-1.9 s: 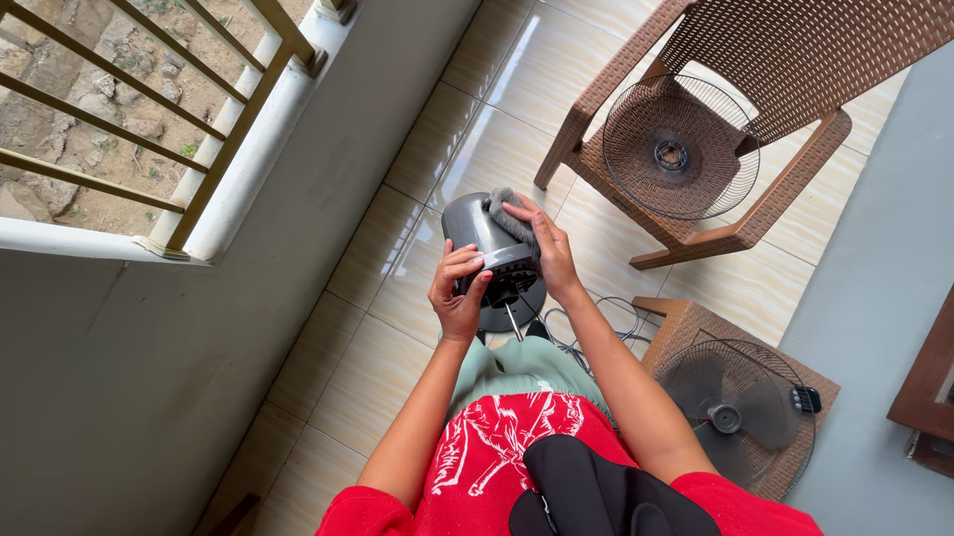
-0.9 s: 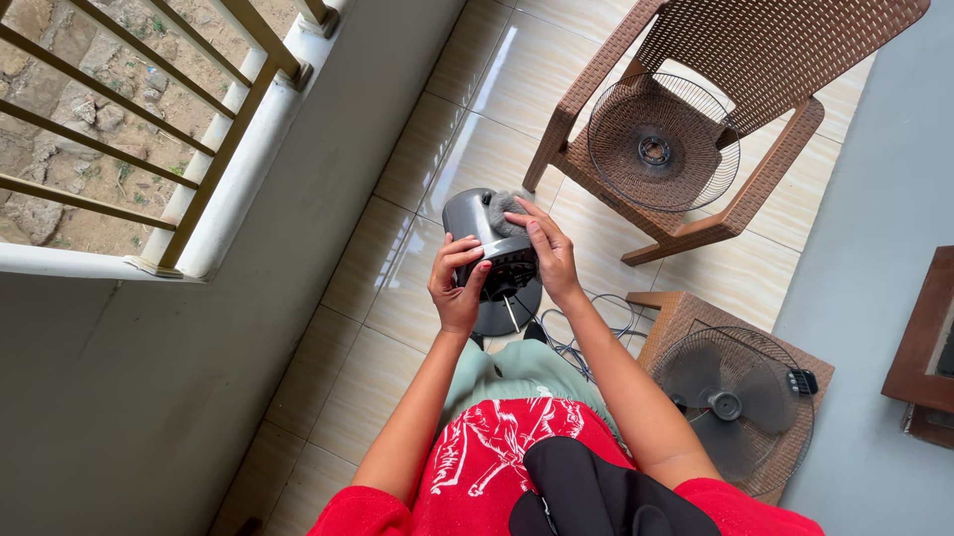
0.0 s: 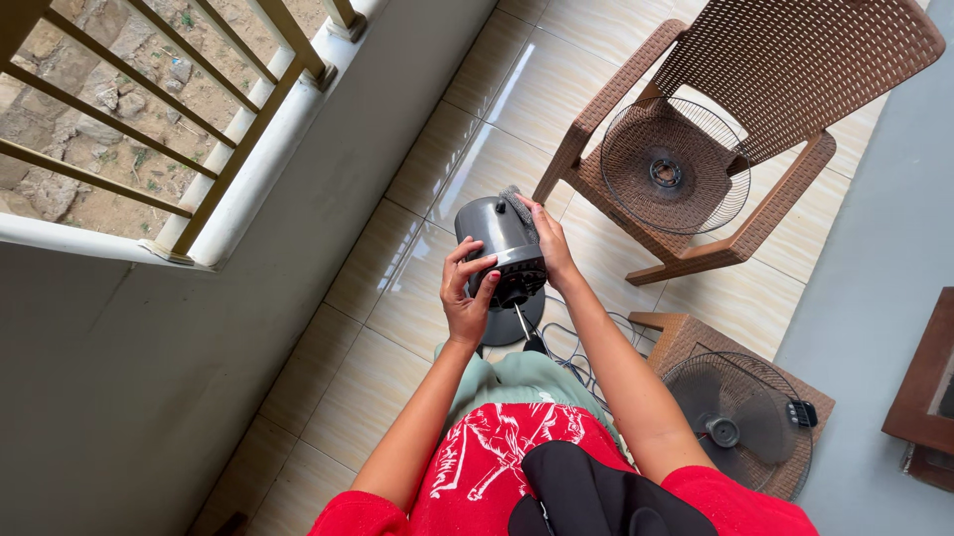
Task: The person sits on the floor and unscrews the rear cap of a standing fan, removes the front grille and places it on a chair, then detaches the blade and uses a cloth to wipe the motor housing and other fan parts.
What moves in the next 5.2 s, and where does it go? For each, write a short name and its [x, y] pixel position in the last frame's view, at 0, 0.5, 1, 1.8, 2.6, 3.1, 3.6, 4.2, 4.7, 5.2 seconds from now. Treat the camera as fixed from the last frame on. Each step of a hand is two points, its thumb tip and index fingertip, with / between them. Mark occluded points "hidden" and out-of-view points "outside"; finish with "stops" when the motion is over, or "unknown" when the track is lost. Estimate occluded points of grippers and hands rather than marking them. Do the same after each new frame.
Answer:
gray cleaning cloth: [516, 204] [519, 217] [519, 216] [525, 219] [519, 212] [533, 223] [535, 223] [461, 210] [476, 227] [481, 217]
left hand: [498, 272]/[493, 260] [500, 273]/[493, 260] [500, 271]/[493, 255] [501, 269]/[493, 249] [501, 269]/[496, 253] [503, 269]/[497, 251] [500, 267]/[496, 251] [477, 231]/[452, 191] [484, 255]/[487, 216] [490, 248]/[503, 222]
right hand: [536, 196]/[509, 189] [551, 215]/[518, 214] [545, 227]/[520, 226] [557, 228]/[533, 225] [535, 205]/[519, 195] [546, 233]/[537, 217] [545, 229]/[541, 214] [505, 192]/[492, 178] [541, 232]/[533, 222] [548, 230]/[539, 228]

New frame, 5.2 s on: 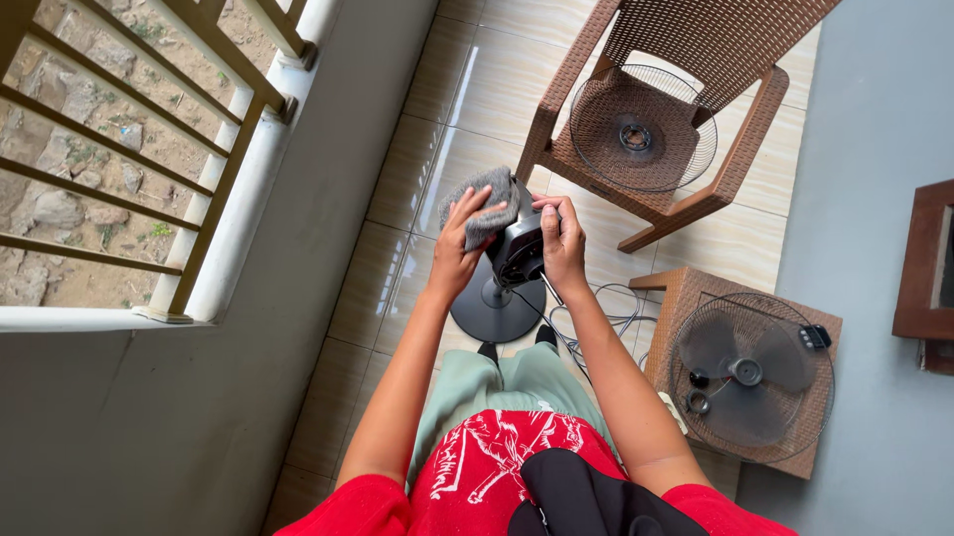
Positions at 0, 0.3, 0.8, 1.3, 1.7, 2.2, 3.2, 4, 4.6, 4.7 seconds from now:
gray cleaning cloth: [480, 207] [495, 215] [499, 217] [496, 183] [505, 199] [505, 208] [495, 212] [500, 177] [511, 185] [511, 175]
dark gray standing fan body with motor housing: [510, 232] [525, 240] [535, 228] [524, 204] [512, 201] [519, 197] [517, 193] [518, 193] [525, 204] [523, 203]
left hand: [495, 236]/[503, 207] [504, 241]/[512, 212] [513, 246]/[526, 224] [509, 216]/[521, 185] [505, 243]/[527, 207] [509, 261]/[533, 225] [507, 249]/[506, 200] [507, 214]/[515, 173] [521, 223]/[542, 192] [522, 210]/[544, 181]
right hand: [548, 205]/[538, 206] [554, 209]/[542, 208] [571, 204]/[558, 203] [558, 198]/[572, 180] [559, 213]/[567, 195] [573, 219]/[572, 196] [572, 207]/[569, 191] stops

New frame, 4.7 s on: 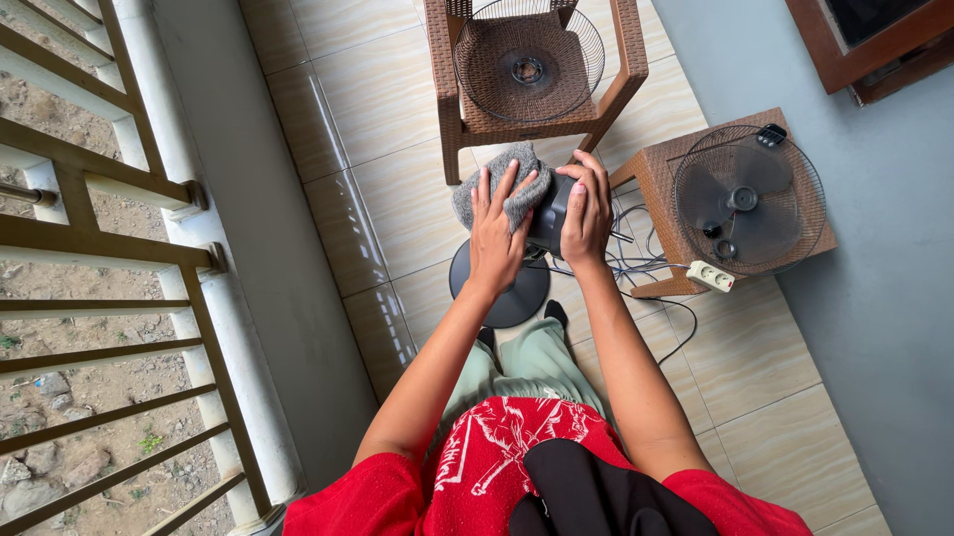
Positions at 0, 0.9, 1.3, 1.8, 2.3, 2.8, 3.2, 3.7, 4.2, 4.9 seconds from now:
gray cleaning cloth: [501, 188] [506, 192] [490, 193] [487, 189] [506, 193] [498, 211] [486, 208] [503, 201] [490, 233] [491, 204]
dark gray standing fan body with motor housing: [543, 207] [550, 206] [539, 204] [540, 207] [551, 212] [551, 210] [563, 224] [563, 219] [551, 213] [550, 208]
left hand: [530, 211]/[535, 174] [533, 223]/[538, 184] [505, 221]/[506, 183] [514, 212]/[505, 171] [543, 219]/[538, 174] [524, 251]/[524, 203] [489, 237]/[479, 198] [504, 214]/[506, 188] [515, 264]/[492, 219] [524, 248]/[518, 189]
right hand: [583, 184]/[564, 170] [586, 183]/[565, 166] [586, 183]/[567, 170] [589, 187]/[568, 171] [591, 184]/[570, 171] [549, 201]/[567, 184] [598, 214]/[602, 195] [595, 211]/[603, 192] [578, 200]/[583, 180] [600, 193]/[579, 176]

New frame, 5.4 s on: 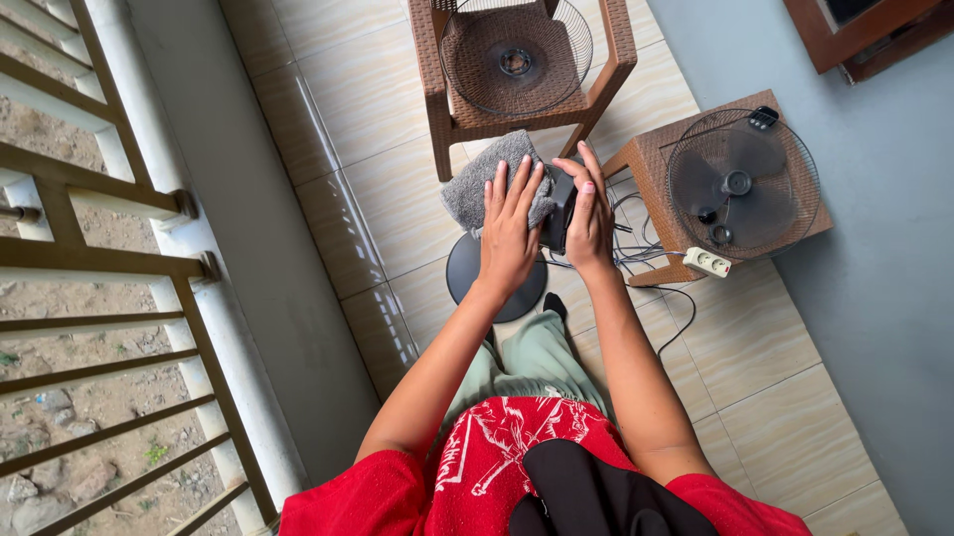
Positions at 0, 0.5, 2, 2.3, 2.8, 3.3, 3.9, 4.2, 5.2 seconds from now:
gray cleaning cloth: [496, 183] [503, 228] [554, 166] [554, 184] [570, 172] [571, 161] [587, 182] [620, 201] [649, 227]
dark gray standing fan body with motor housing: [544, 207] [524, 203] [514, 201] [506, 198] [513, 198] [517, 200] [524, 193] stops
left hand: [536, 224]/[540, 165] [515, 264]/[526, 228] [540, 223]/[487, 171] [538, 227]/[487, 174] [544, 224]/[492, 172] [546, 225]/[494, 172] [546, 227]/[533, 193] stops
right hand: [593, 183]/[561, 162] [587, 178]/[561, 156] [551, 189]/[560, 148] [543, 223]/[538, 180] [551, 196]/[562, 158] [570, 180]/[582, 151] [601, 210]/[595, 167] [645, 198]/[648, 166] [645, 222]/[647, 187]

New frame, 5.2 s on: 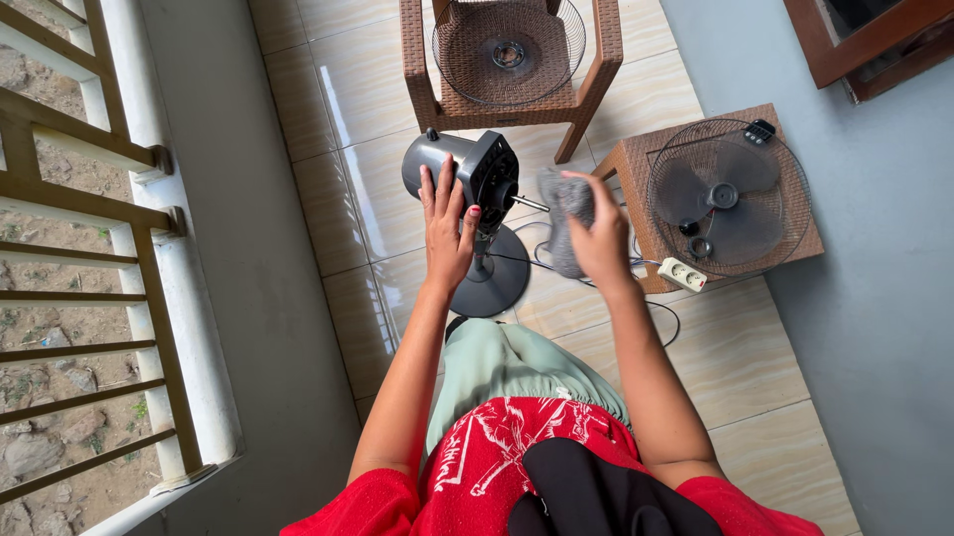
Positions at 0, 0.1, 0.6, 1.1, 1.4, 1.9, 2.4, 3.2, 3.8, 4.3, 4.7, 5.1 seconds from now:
gray cleaning cloth: [566, 217] [536, 217] [581, 229] [550, 265] [553, 208] [491, 144] [482, 156] [515, 124] [498, 158] [505, 135] [510, 124] [491, 141]
dark gray standing fan body with motor housing: [461, 176] [460, 177] [457, 177] [448, 179] [448, 179] [447, 171] [446, 168] [458, 156] [464, 160] [453, 167] [445, 166] [439, 168]
left hand: [476, 206]/[466, 177] [475, 207]/[466, 179] [472, 204]/[452, 168] [538, 262]/[525, 222] [487, 228]/[457, 195] [471, 201]/[446, 169] [466, 202]/[443, 173] [468, 194]/[449, 165] [462, 201]/[443, 171] [454, 205]/[433, 177] [450, 202]/[428, 175] [436, 208]/[419, 180]
right hand: [564, 212]/[564, 176] [532, 219]/[532, 183] [592, 203]/[606, 190] [547, 266]/[554, 221] [553, 211]/[559, 173] [526, 161]/[486, 129] [516, 169]/[475, 143] [540, 139]/[510, 109] [520, 165]/[490, 146] [528, 140]/[497, 111] [508, 91]/[507, 71] [484, 112]/[467, 115]

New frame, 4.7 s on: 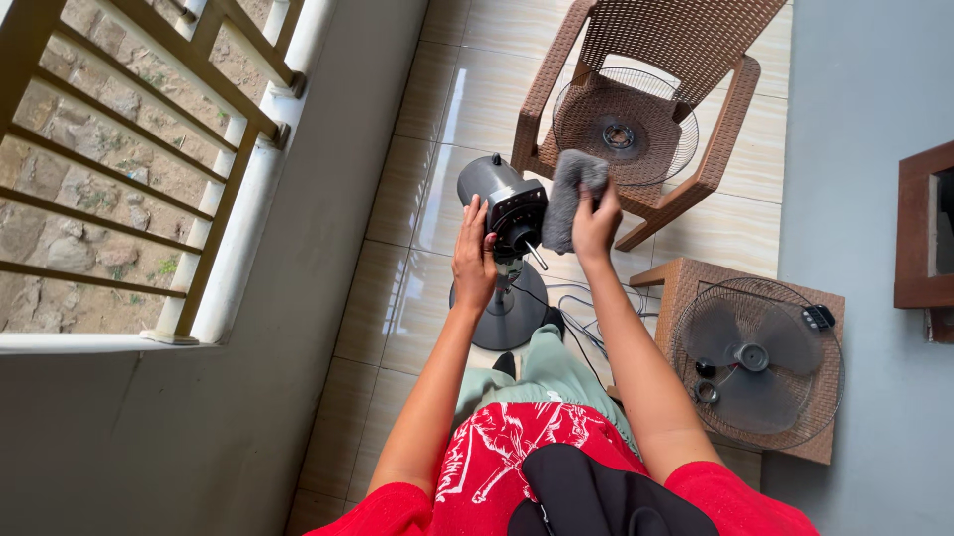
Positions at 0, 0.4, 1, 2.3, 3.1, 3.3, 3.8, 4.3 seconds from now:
gray cleaning cloth: [572, 197] [551, 202] [510, 234] [488, 183] [484, 194] [484, 193] [487, 198] [474, 186]
dark gray standing fan body with motor housing: [501, 203] [496, 202] [454, 207] [465, 188] [452, 193] [452, 195] stops
left hand: [491, 233]/[485, 203] [478, 233]/[476, 203] [420, 228]/[428, 198] [492, 211]/[430, 183] [480, 217]/[420, 187] [483, 217]/[412, 190] [486, 227]/[404, 203] [483, 226]/[402, 208]
right hand: [584, 170]/[592, 154] [556, 176]/[543, 172] [512, 220]/[519, 205] [493, 199]/[489, 155] [487, 209]/[482, 176] [485, 204]/[478, 179] [503, 222]/[482, 191] [485, 208]/[467, 178]

